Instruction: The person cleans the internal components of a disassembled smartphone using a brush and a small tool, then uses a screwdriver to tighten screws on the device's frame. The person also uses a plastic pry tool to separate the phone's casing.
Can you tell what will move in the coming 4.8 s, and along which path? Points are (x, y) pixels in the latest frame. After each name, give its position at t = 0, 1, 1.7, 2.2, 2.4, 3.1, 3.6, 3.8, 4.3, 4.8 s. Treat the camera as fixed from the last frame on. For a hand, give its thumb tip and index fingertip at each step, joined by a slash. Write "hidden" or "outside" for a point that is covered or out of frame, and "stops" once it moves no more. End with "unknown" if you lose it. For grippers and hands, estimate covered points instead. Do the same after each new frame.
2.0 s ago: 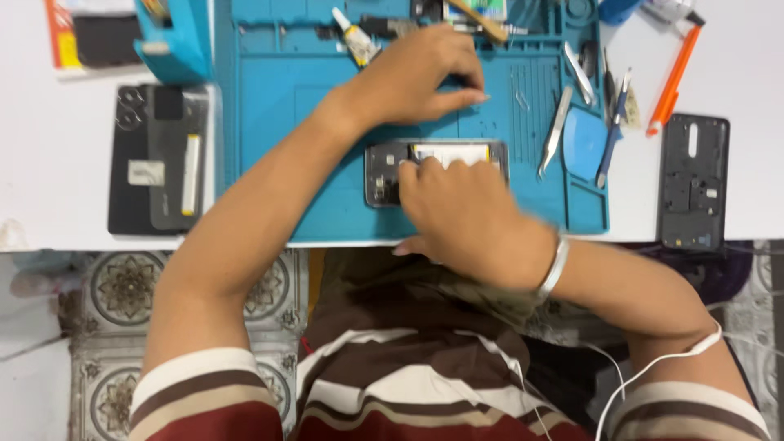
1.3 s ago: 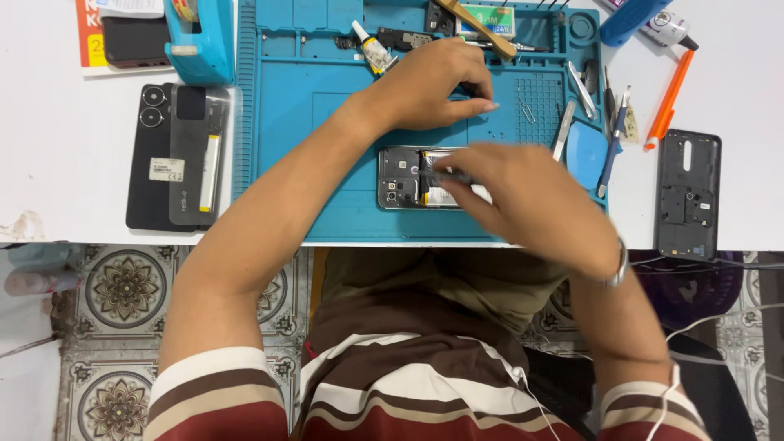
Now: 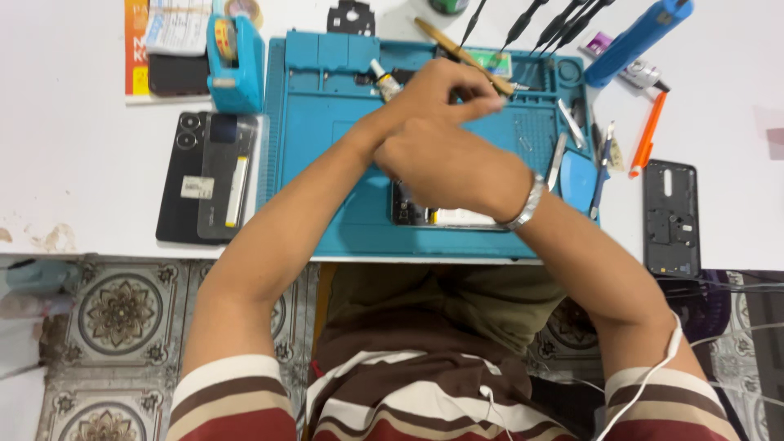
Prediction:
wooden toothbrush: (463, 56) (472, 75) (339, 182) (364, 218) (365, 219) (354, 220) (352, 219) (357, 218) (348, 220) (392, 204)
black precision screwdriver with silver cap: hidden hidden (402, 200) (384, 165) (399, 173) (403, 188) (418, 190) (415, 179) (446, 176) (493, 184)
left hand: (494, 110)/(492, 107) (479, 90)/(478, 80) (345, 159)/(359, 144) (367, 179)/(383, 176) (370, 180)/(387, 185) (348, 190)/(357, 210) (369, 194)/(375, 193) (375, 189)/(381, 199) (368, 193)/(371, 190) (437, 202)/(429, 189)
right hand: (420, 173)/(411, 175) (390, 195)/(410, 190) (391, 216)/(398, 198) (377, 194)/(371, 161) (383, 196)/(377, 163) (377, 186)/(383, 148) (389, 186)/(426, 180) (390, 180)/(426, 178) (442, 164)/(465, 164) (523, 166)/(531, 176)

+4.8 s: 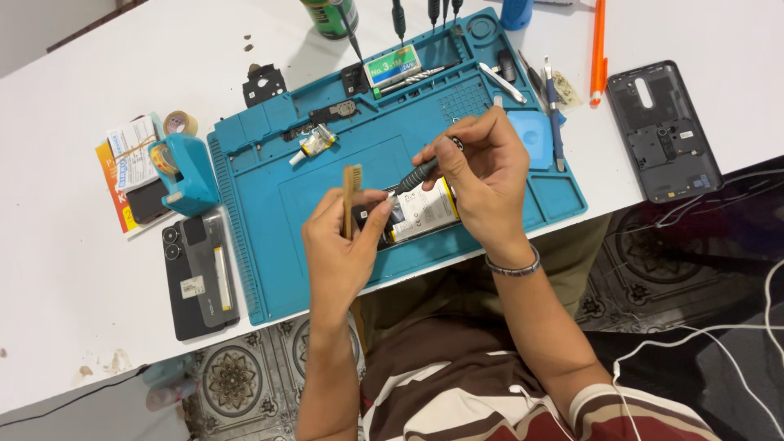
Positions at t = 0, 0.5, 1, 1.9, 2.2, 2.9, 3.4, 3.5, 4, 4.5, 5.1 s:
wooden toothbrush: (348, 223) (397, 150) (366, 141) (320, 242) (321, 246) (332, 235) (348, 239) (344, 239) (336, 241) stops
black precision screwdriver with silver cap: (424, 170) (500, 133) (439, 186) (389, 190) (384, 196) (360, 195) (365, 209) (361, 205) (370, 192) (372, 190) (387, 188)
left hand: (389, 205)/(379, 195) (423, 164)/(413, 159) (387, 142)/(386, 136) (319, 214)/(349, 218) (320, 215)/(349, 218) (327, 205)/(353, 179) (339, 211)/(369, 201) (334, 207)/(368, 218) (320, 210)/(357, 232) (320, 213)/(358, 232) (328, 213)/(359, 235)
right hand: (444, 140)/(462, 144) (544, 104)/(549, 110) (435, 188)/(456, 165) (383, 185)/(399, 175) (371, 190)/(383, 176) (362, 206)/(338, 177) (361, 216)/(343, 191) (359, 202)/(344, 185) (350, 204)/(376, 185) (352, 202)/(382, 187) (373, 195)/(386, 175)

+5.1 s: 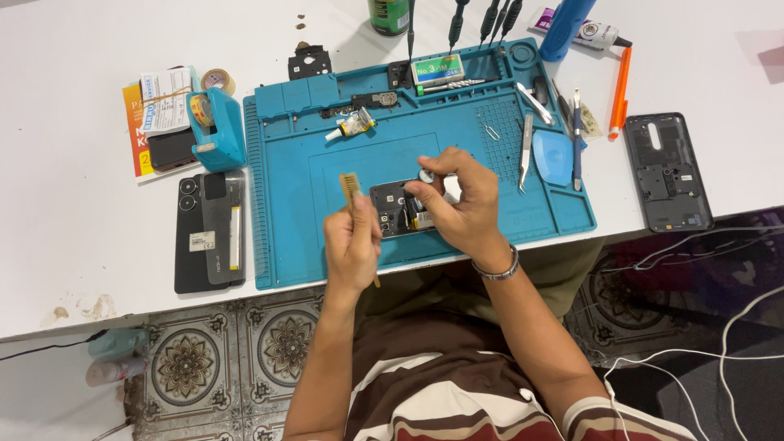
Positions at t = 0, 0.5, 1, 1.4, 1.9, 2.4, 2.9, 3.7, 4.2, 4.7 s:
wooden toothbrush: (361, 228) (348, 219) (359, 214) (376, 218) (374, 217) (361, 216) stops
black precision screwdriver with silver cap: (423, 181) (424, 185) (437, 165) (444, 170) (446, 170) (427, 174) (425, 179) (407, 177) (329, 32) (353, 62)
left hand: (360, 195)/(381, 223) (343, 196)/(350, 196) (356, 190)/(369, 187) (410, 206)/(402, 195) (399, 200)/(398, 206) (365, 190)/(385, 197) (375, 190)/(388, 192) (382, 190)/(392, 187) stops
right hand: (407, 186)/(424, 169) (407, 185)/(422, 165) (424, 177)/(452, 129) (434, 181)/(462, 132) (436, 179)/(466, 130) (418, 188)/(431, 142) (416, 192)/(425, 144) (397, 190)/(396, 141) (332, 45)/(330, 20) (348, 70)/(358, 52)

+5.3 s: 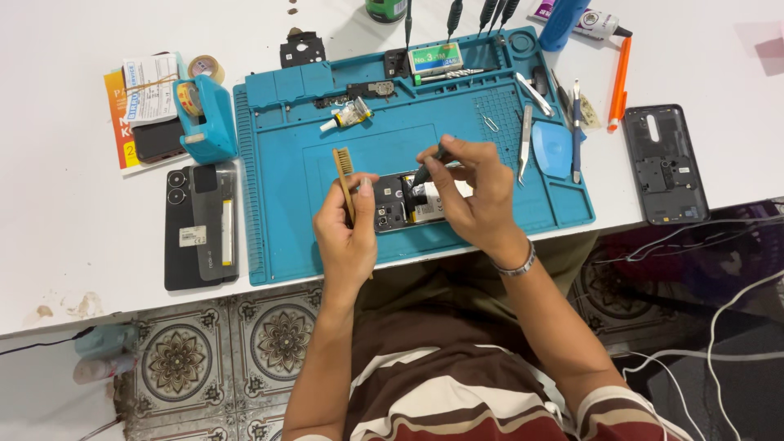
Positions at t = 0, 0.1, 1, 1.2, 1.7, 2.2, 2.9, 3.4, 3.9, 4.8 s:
black precision screwdriver with silver cap: (426, 170) (421, 174) (407, 175) (412, 171) (421, 157) (422, 156) (412, 168) (398, 181) (397, 186) (415, 188)
right hand: (431, 162)/(444, 137) (425, 168)/(435, 145) (396, 181)/(406, 153) (398, 182)/(409, 147) (412, 174)/(431, 130) (415, 171)/(432, 129) (399, 180)/(415, 141) (392, 185)/(396, 154) (388, 188)/(395, 159) (390, 180)/(408, 159)

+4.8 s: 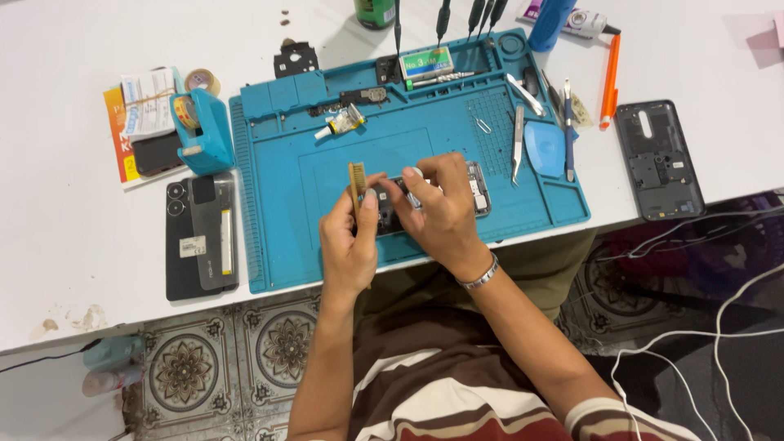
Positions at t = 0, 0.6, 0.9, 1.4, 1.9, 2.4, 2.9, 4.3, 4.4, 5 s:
wooden toothbrush: (359, 222) (357, 221) (358, 222) (360, 220) (361, 226) (361, 226) (357, 223) (339, 228) (339, 228) (363, 222)
black precision screwdriver with silver cap: (409, 192) (401, 197) (405, 195) (399, 195) (392, 194) (388, 183) (389, 175) (405, 155) (421, 147) (432, 156)
left hand: (371, 194)/(382, 177) (371, 194)/(386, 195) (369, 195)/(387, 196) (370, 193)/(386, 193) (378, 204)/(380, 200) (377, 200)/(380, 197) (366, 198)/(374, 193) (342, 192)/(333, 172) (349, 190)/(343, 172) (393, 200)/(389, 203)
right hand: (385, 185)/(400, 164) (387, 197)/(399, 172) (385, 194)/(397, 171) (384, 195)/(398, 172) (389, 199)/(394, 175) (380, 188)/(388, 161) (368, 177)/(394, 160) (397, 175)/(411, 129) (408, 166)/(429, 121) (428, 165)/(458, 118)

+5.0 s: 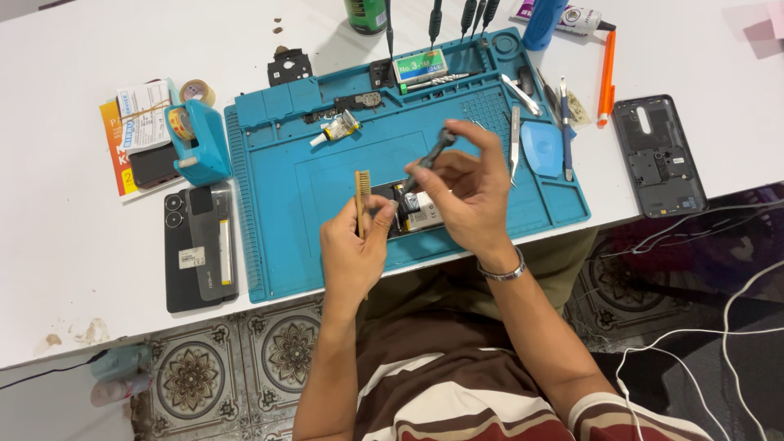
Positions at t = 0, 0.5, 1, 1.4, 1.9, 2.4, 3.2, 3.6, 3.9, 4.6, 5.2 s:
wooden toothbrush: (361, 229) (390, 158) (415, 134) (329, 178) (314, 184) (333, 203) stops
black precision screwdriver with silver cap: (428, 160) (514, 135) (501, 134) (433, 176) (410, 204) (402, 206) (400, 204) (412, 205) (410, 219) (406, 214) (406, 213)
left hand: (391, 206)/(387, 208) (417, 172)/(411, 155) (435, 140)/(433, 141) (344, 160)/(356, 160) (325, 186)/(306, 160) (356, 200)/(342, 185) (386, 213)/(391, 183) (410, 221)/(410, 202) (418, 228)/(404, 214) (413, 231)/(380, 229) (411, 232)/(388, 228)
right hand: (424, 170)/(453, 122) (503, 135)/(548, 106) (488, 139)/(526, 105) (429, 191)/(447, 145) (411, 219)/(414, 181) (388, 215)/(400, 188) (396, 215)/(402, 191) (405, 209)/(417, 196) (386, 233)/(408, 209) (371, 233)/(422, 211) (371, 233)/(418, 209)

